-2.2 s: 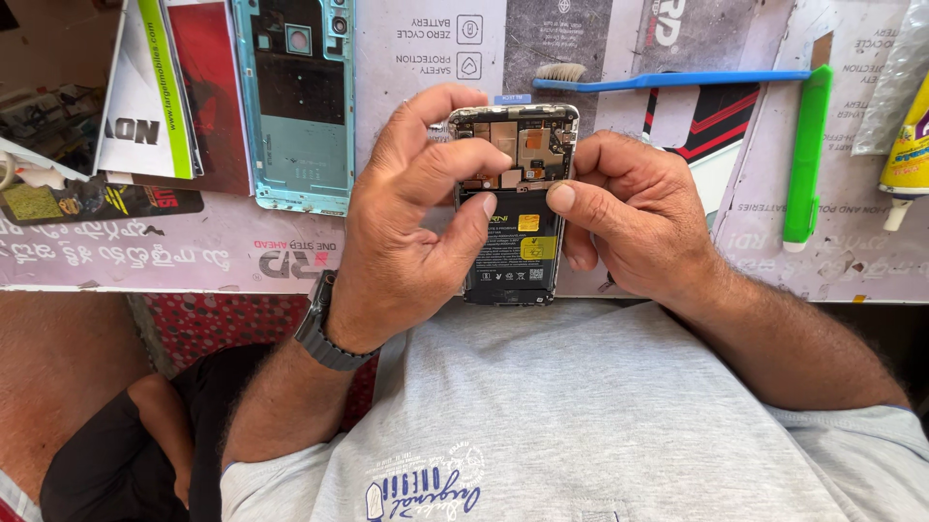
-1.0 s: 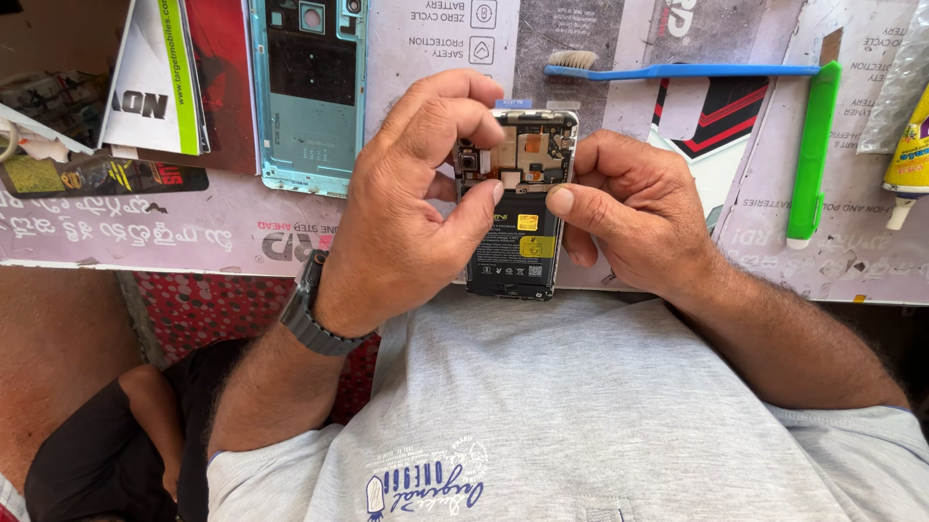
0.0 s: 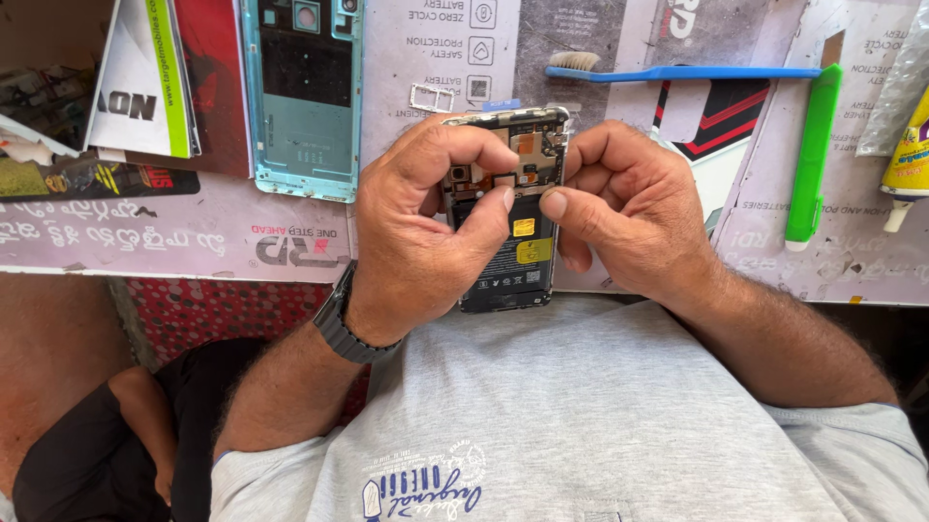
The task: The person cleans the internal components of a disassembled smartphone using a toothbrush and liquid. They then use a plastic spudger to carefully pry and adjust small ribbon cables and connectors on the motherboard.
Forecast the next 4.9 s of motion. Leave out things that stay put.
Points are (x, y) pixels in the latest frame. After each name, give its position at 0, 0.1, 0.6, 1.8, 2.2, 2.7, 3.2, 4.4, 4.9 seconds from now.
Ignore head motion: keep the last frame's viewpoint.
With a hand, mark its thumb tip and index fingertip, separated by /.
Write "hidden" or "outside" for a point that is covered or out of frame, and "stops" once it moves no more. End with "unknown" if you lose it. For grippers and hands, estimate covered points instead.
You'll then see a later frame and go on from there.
left hand: (507, 190)/(505, 165) (503, 190)/(500, 165) (493, 195)/(483, 179) (509, 202)/(475, 189) (511, 203)/(487, 191) (474, 203)/(501, 188) (508, 205)/(501, 179) (485, 194)/(484, 170) (489, 194)/(492, 173)
right hand: (556, 200)/(557, 182) (552, 208)/(552, 182) (549, 211)/(541, 189) (540, 228)/(535, 197) (548, 202)/(545, 197) (564, 195)/(553, 186) (562, 197)/(553, 185) (538, 212)/(540, 190) (547, 211)/(554, 193)

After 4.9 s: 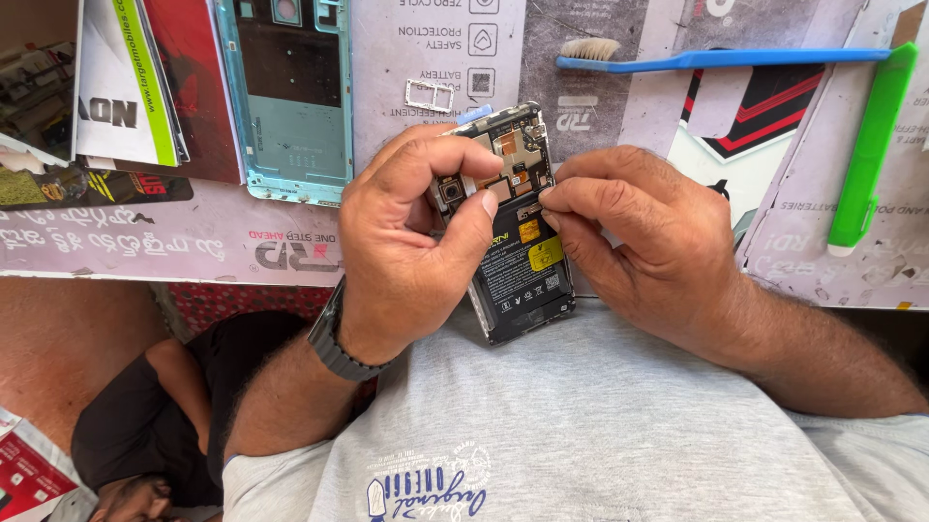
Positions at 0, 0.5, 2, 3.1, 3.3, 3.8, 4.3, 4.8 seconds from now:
opened smartphone with exposed battery: (507, 222) (511, 218) (537, 195) stops
small metal connector bracket: (531, 209) (542, 201) (592, 166) (561, 165) (564, 162) (565, 173) (565, 172) (557, 167)
left hand: (487, 196)/(488, 174) (489, 191)/(489, 164) (521, 161)/(490, 71) (508, 156)/(505, 142) (509, 164)/(498, 140) (513, 162)/(498, 141) (516, 158)/(513, 129) (539, 191)/(531, 138)
right hand: (550, 214)/(557, 195) (562, 210)/(570, 193) (618, 170)/(627, 157) (588, 180)/(606, 155) (590, 180)/(608, 155) (588, 191)/(608, 160) (591, 181)/(614, 160) (584, 178)/(607, 159)

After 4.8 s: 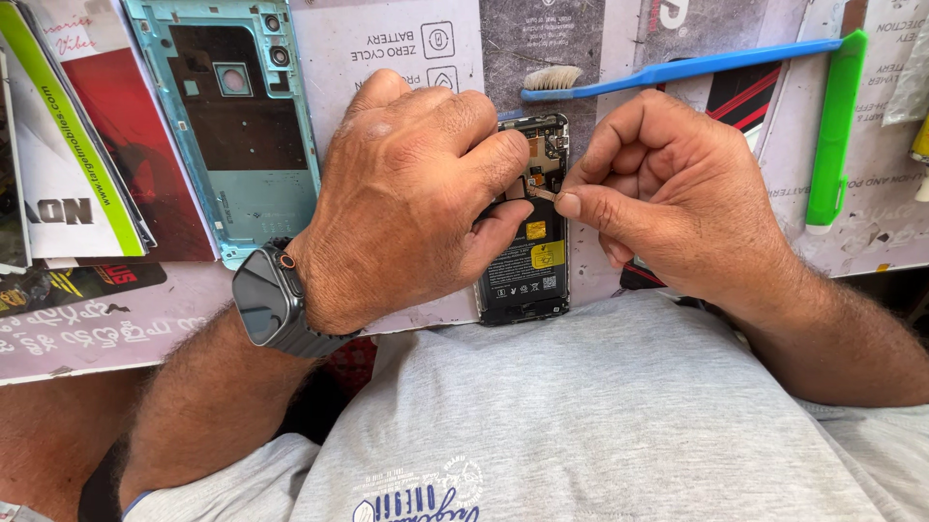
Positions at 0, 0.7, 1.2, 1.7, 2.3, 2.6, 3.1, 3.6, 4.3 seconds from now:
opened smartphone with exposed battery: (523, 219) (523, 217) (523, 225) (516, 230) (512, 221) (516, 204) (505, 229) (497, 244) (515, 272)
small metal connector bracket: (543, 193) (557, 184) (523, 242) (511, 251) (511, 251) (511, 251) (511, 251) hidden hidden
left hand: (527, 219)/(515, 170) (524, 207)/(516, 167) (498, 229)/(500, 182) (473, 208)/(467, 173) (518, 333)/(496, 268) (501, 301)/(510, 259) (495, 290)/(509, 276) (485, 319)/(506, 313) (509, 289)/(501, 251)
right hand: (570, 201)/(592, 179) (582, 196)/(578, 178) (553, 257)/(552, 234) (534, 207)/(531, 178) (525, 199)/(504, 155) (552, 168)/(566, 91) (499, 161)/(505, 95) (549, 277)/(531, 242) (570, 269)/(569, 179)

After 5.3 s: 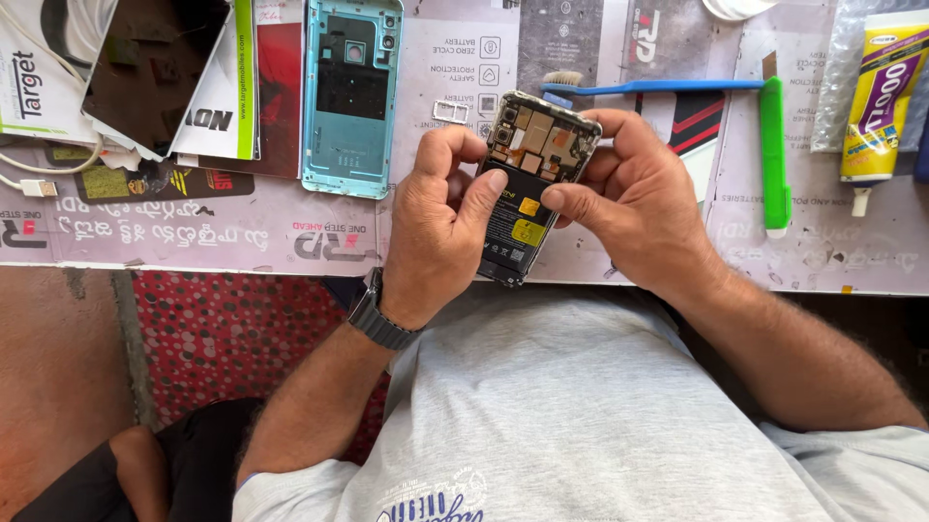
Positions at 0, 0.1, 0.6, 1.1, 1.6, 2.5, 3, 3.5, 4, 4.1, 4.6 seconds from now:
opened smartphone with exposed battery: (523, 188) (520, 188) (528, 183) (531, 183) (528, 184) (480, 135) (502, 101) (516, 135) (540, 148) (533, 165) (536, 175)
left hand: (500, 175)/(482, 152) (499, 172)/(483, 151) (503, 165)/(495, 140) (507, 152)/(503, 137) (510, 149)/(503, 139) (473, 154)/(452, 87) (479, 143)/(497, 84) (488, 135)/(486, 94) (519, 137)/(465, 68) (531, 142)/(463, 70) (508, 131)/(476, 76)
right hand: (552, 190)/(562, 132) (548, 191)/(562, 133) (548, 190)/(567, 129) (552, 190)/(573, 133) (555, 183)/(571, 127) (565, 91)/(498, 100) (652, 30)/(502, 71) (540, 150)/(539, 117) (571, 167)/(567, 137) (564, 181)/(557, 149) (564, 178)/(557, 150)

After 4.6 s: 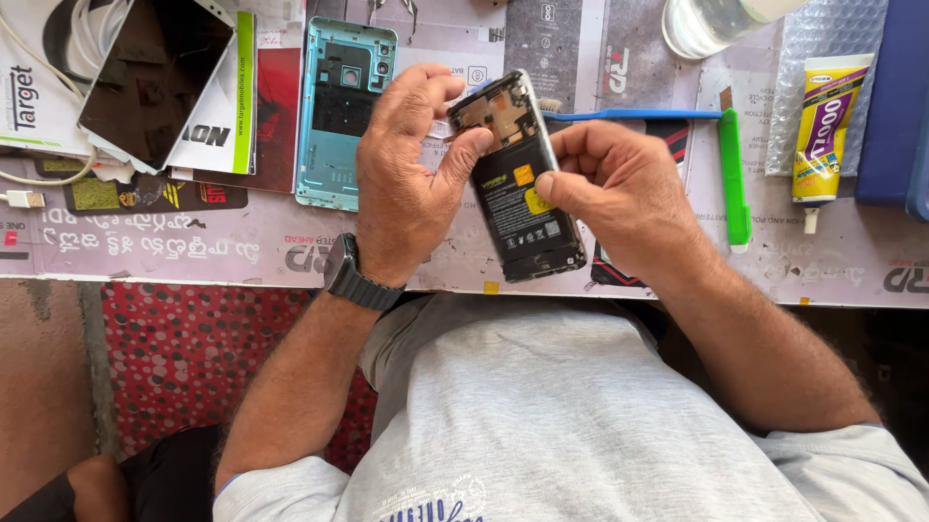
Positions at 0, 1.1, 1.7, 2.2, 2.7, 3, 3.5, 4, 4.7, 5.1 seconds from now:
opened smartphone with exposed battery: (517, 177) (446, 166) (481, 179) (487, 172) (491, 183) (494, 162) (505, 159) (512, 132) (525, 125) (509, 141)
small metal connector bracket: hidden hidden hidden hidden hidden hidden (525, 163) (527, 144) hidden hidden
blue toothbrush: (621, 113) (621, 113) (621, 113) (621, 113) (621, 113) (621, 113) (621, 113) (621, 113) (688, 107) (658, 91)
left hand: (491, 136)/(461, 87) (435, 169)/(416, 129) (475, 194)/(460, 145) (480, 188)/(465, 139) (483, 184)/(462, 146) (494, 174)/(479, 114) (512, 169)/(507, 169) (517, 142)/(516, 139) (526, 102)/(527, 7) (512, 119)/(510, 34)
right hand: (541, 180)/(535, 156) (582, 207)/(588, 199) (558, 175)/(568, 167) (561, 181)/(568, 175) (564, 170)/(552, 164) (554, 171)/(565, 147) (542, 167)/(545, 135) (548, 160)/(549, 154) (594, 122)/(599, 124) (627, 119)/(626, 123)

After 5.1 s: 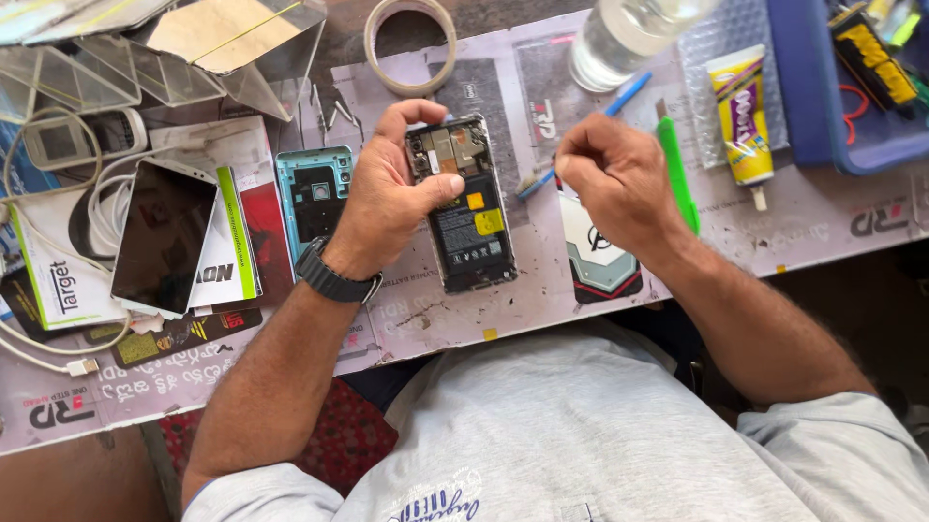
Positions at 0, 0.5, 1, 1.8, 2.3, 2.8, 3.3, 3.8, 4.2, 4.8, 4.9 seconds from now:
opened smartphone with exposed battery: (462, 203) (466, 200) (481, 209) (482, 227) stops
small metal connector bracket: hidden (520, 192) (515, 200) (507, 211) (517, 215) (506, 220) (509, 218) (515, 213) (516, 212) (502, 203) (502, 202)
left hand: (459, 185)/(443, 111) (466, 186)/(459, 108) (482, 173)/(483, 117) (479, 198)/(496, 162) (475, 198)/(494, 180) (466, 201)/(492, 184) (463, 201)/(493, 185) (461, 203)/(493, 189) (461, 204)/(494, 190) (484, 204)/(490, 201) (482, 203)/(488, 201)
right hand: (565, 162)/(565, 166) (539, 184)/(531, 187) (538, 185)/(534, 190) (527, 209)/(531, 215) (535, 215)/(539, 221) (523, 220)/(529, 225) (526, 217)/(533, 225) (535, 204)/(541, 218) (536, 202)/(542, 216) (521, 204)/(525, 212) (520, 207)/(523, 209)

